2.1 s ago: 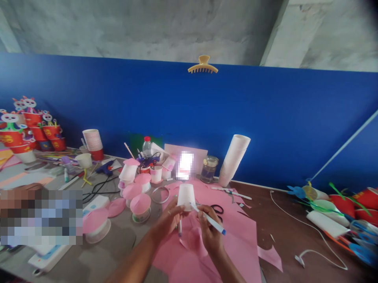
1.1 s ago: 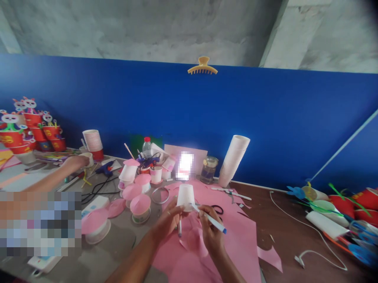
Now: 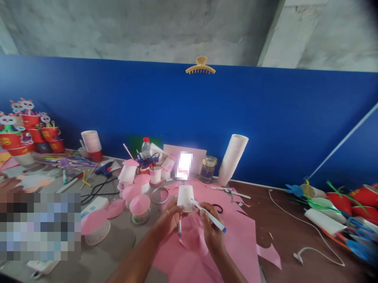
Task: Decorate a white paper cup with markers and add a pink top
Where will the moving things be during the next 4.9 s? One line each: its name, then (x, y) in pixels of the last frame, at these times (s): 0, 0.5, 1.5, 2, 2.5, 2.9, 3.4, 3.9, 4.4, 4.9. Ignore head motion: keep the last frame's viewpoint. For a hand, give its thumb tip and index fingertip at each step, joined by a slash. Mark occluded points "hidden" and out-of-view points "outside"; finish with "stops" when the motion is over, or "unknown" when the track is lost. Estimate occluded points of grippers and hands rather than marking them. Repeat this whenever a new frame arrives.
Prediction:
white paper cup: (185, 198) (186, 198) (185, 198) (186, 197) (186, 198) (186, 198) (186, 197) (186, 198) (180, 193) (175, 189)
white marker with blue end: (210, 216) (208, 216) (210, 217) (210, 216) (209, 216) (209, 216) (209, 216) (208, 216) (218, 211) (207, 208)
left hand: (184, 207)/(190, 198) (184, 207)/(189, 198) (184, 207)/(189, 196) (184, 206)/(188, 196) (185, 206)/(188, 195) (184, 206)/(189, 196) (184, 206)/(190, 196) (185, 206)/(189, 195) (177, 199)/(181, 197) (171, 194)/(177, 194)
right hand: (203, 210)/(199, 206) (202, 209)/(197, 206) (203, 209)/(199, 206) (203, 209)/(199, 206) (202, 210)/(198, 207) (202, 210)/(198, 207) (202, 210)/(198, 207) (202, 209)/(198, 207) (213, 203)/(209, 195) (203, 208)/(204, 196)

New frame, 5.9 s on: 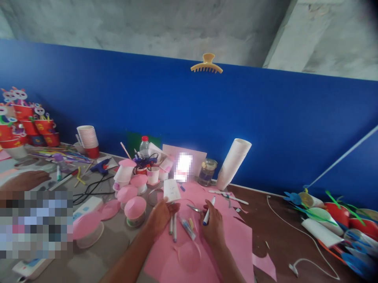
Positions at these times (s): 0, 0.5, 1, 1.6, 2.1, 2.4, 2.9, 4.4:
white paper cup: (172, 191) (170, 191) (170, 194) (182, 204) (186, 205) stops
white marker with blue end: (209, 212) (201, 217) (196, 218) (200, 215) (203, 212) (206, 215) (201, 215) (210, 218)
white marker with green end: (171, 225) (171, 225) (171, 225) (172, 221) (174, 217) (174, 213) (175, 206) (175, 206)
pale yellow marker cap: (191, 223) (191, 223) (191, 223) hidden hidden hidden hidden (178, 204)
left hand: (169, 197)/(172, 198) (170, 197)/(172, 196) (174, 200)/(172, 192) (179, 214)/(177, 200) (180, 217)/(178, 203) (178, 210)/(177, 201) (178, 209)/(180, 208) (177, 202)/(175, 202)
right hand: (203, 212)/(204, 201) (195, 217)/(195, 206) (191, 221)/(188, 209) (198, 214)/(194, 204) (199, 212)/(199, 202) (201, 213)/(202, 203) (198, 216)/(196, 205) (204, 215)/(203, 204)

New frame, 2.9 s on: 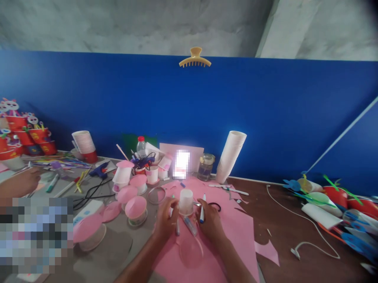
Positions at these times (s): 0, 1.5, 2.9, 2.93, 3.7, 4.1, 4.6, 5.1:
white marker with blue end: (203, 210) (209, 211) (206, 215) (206, 215) (204, 225) (214, 213) (202, 208) (193, 206)
white marker with green end: (172, 211) (172, 211) (172, 211) (172, 211) (172, 211) (172, 211) (173, 199) (173, 191)
pale yellow marker cap: hidden (177, 200) (183, 209) (183, 209) (187, 218) (197, 198) (204, 194) (194, 192)
green marker cap: hidden hidden (173, 197) (173, 197) (173, 197) (173, 197) (173, 197) (174, 185)
left hand: (179, 206)/(180, 204) (176, 199)/(175, 199) (182, 204)/(183, 211) (182, 205)/(183, 211) (186, 209)/(189, 221) (176, 200)/(176, 198) (178, 213)/(178, 209) (173, 202)/(168, 192)
right hand: (199, 211)/(196, 201) (203, 208)/(202, 198) (209, 207)/(196, 211) (208, 208)/(196, 212) (197, 215)/(188, 218) (209, 206)/(202, 204) (211, 211)/(203, 199) (206, 206)/(206, 196)

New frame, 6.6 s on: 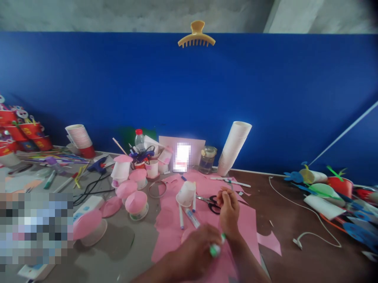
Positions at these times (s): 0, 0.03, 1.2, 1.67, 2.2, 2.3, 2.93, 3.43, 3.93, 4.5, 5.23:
white marker with green end: (218, 244) (213, 232) (181, 198) (181, 198) (159, 190) (166, 189) (192, 213) (229, 191) (214, 198) (220, 199) (213, 205)
green marker cap: (214, 251) (201, 233) hidden hidden hidden hidden hidden (202, 206) (202, 206) (202, 206) hidden
left hand: (232, 275)/(233, 274) (216, 246)/(216, 247) (178, 197)/(184, 206) (178, 196)/(184, 209) (155, 181)/(157, 187) (160, 181)/(162, 190) (187, 203)/(192, 215) (177, 193)/(180, 199) unknown
right hand: (223, 189)/(221, 189) (222, 189)/(219, 189) (183, 213)/(178, 234) (181, 212)/(169, 208) (168, 228)/(162, 250) (182, 219)/(178, 240) (200, 200)/(193, 205) (224, 189)/(224, 195) (203, 196)/(199, 188) (212, 193)/(211, 195) (201, 200)/(197, 198)

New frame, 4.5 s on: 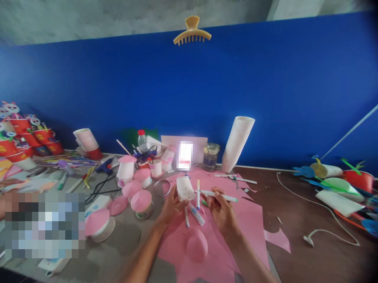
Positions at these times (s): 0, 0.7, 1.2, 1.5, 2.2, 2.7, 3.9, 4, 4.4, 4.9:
white marker with green end: (219, 196) (212, 202) (211, 202) (211, 203) (211, 203) (211, 203) (212, 206) (211, 208) stops
right hand: (215, 190)/(214, 192) (204, 197)/(200, 196) (202, 198)/(200, 195) (203, 197)/(200, 196) (202, 199)/(199, 198) stops

